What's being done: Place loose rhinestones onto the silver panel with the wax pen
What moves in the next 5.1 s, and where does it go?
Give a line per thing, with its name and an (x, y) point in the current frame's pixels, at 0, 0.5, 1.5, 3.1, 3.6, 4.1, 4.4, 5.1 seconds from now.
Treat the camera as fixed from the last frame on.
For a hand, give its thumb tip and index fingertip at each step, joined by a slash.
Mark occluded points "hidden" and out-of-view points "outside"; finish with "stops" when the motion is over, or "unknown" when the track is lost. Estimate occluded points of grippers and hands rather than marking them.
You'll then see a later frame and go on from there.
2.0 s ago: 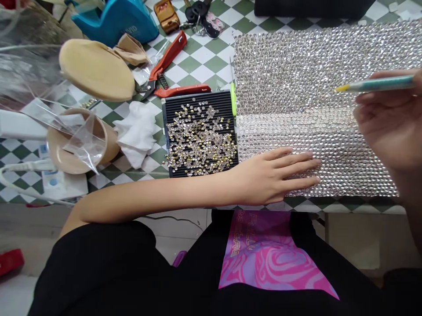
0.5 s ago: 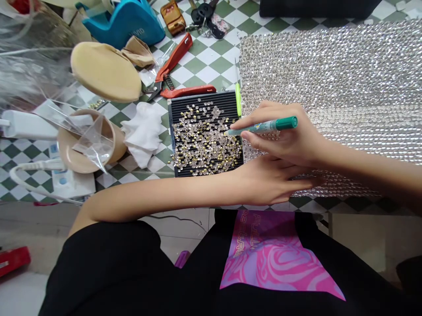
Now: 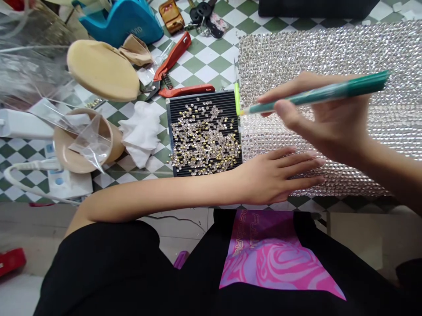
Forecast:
green wax pen with yellow tip: (316, 95) (382, 103) hidden (378, 103) (284, 124) (264, 124) (302, 106) (377, 111)
right hand: (274, 108)/(261, 106) (365, 103)/(361, 112) unknown

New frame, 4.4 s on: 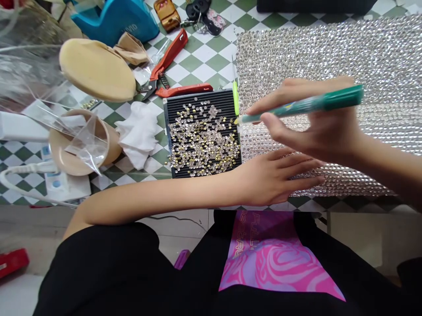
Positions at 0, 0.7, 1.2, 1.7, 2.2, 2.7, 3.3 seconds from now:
green wax pen with yellow tip: (302, 106) (380, 110) (367, 116) (267, 127) (272, 125) (322, 117) (384, 107)
right hand: (263, 116)/(252, 120) (362, 111)/(355, 105) (342, 119)/(326, 108) (242, 135)/(234, 138) (246, 132)/(237, 136) unknown

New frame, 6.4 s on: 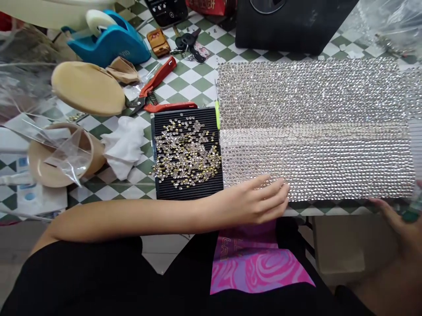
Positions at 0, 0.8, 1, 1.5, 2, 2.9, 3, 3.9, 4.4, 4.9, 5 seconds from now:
green wax pen with yellow tip: (415, 207) (420, 199) (418, 196) (413, 184) (412, 177) (224, 201) (226, 202) (228, 203) (234, 206) (262, 203) (266, 201)
silver rhinestone panel: (314, 130) (313, 130) (312, 127) (312, 118) (312, 111) (308, 112) stops
left hand: (271, 207)/(287, 200) (271, 202)/(285, 200) (271, 199)/(286, 199) (261, 189)/(283, 188) (258, 180)/(280, 181) (140, 197)/(141, 176) (157, 206)/(151, 187) (160, 190)/(155, 182) (164, 194)/(165, 183) (162, 196)/(163, 185) (161, 197)/(162, 186)
right hand: (353, 209)/outside (350, 208)/outside (352, 204)/outside (349, 195)/outside (348, 188)/(419, 153) (228, 211)/(219, 209) (229, 210)/(219, 208) (232, 212)/(222, 210) (235, 210)/(224, 210) (253, 205)/(248, 205) (256, 203)/(251, 204)

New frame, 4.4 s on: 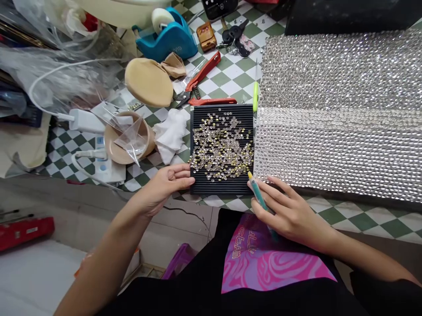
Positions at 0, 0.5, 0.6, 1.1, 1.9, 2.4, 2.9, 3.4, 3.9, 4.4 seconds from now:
green wax pen with yellow tip: (263, 204) (295, 206) (300, 205) (344, 196) outside outside outside outside outside outside
black grooved tray of rhinestones: (222, 148) (220, 148) (219, 147) (225, 154) (314, 172) (332, 176) (333, 176) (331, 172) stops
left hand: (201, 182)/(199, 171) (199, 183)/(198, 172) (198, 184)/(196, 173) (198, 189)/(196, 179) (267, 181)/(268, 173) (290, 166)/(293, 162) (288, 147)/(292, 147) (305, 136)/(302, 138) (306, 132)/(305, 135) (298, 131)/(312, 124)
right hand: (263, 207)/(253, 205) (285, 206)/(280, 205) (289, 205)/(283, 205) (320, 192)/(315, 193) (384, 154)/(405, 146) (411, 177)/outside unknown

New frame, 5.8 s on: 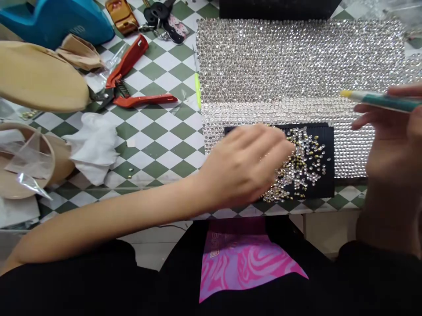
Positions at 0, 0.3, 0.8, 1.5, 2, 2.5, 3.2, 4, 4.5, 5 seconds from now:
green wax pen with yellow tip: (386, 102) (359, 104) (353, 134) (359, 108) (338, 116) (344, 120) (344, 128) (344, 98) hidden hidden
left hand: (270, 162)/(291, 157) (228, 153)/(248, 129) (224, 160)/(244, 128) (224, 160)/(245, 127) (224, 160)/(244, 127) (223, 160)/(245, 127) (222, 161)/(246, 130) stops
right hand: outside/(387, 97) (342, 108)/(339, 92) (326, 137)/(320, 124) (332, 114)/(327, 98) (307, 115)/(298, 101) (313, 117)/(307, 103) (307, 135)/(303, 126) (311, 107)/(307, 93) unknown

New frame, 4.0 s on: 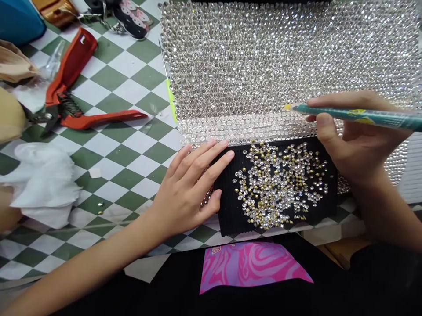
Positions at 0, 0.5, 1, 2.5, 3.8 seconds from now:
green wax pen with yellow tip: (357, 116) hidden hidden (348, 159) (354, 139)

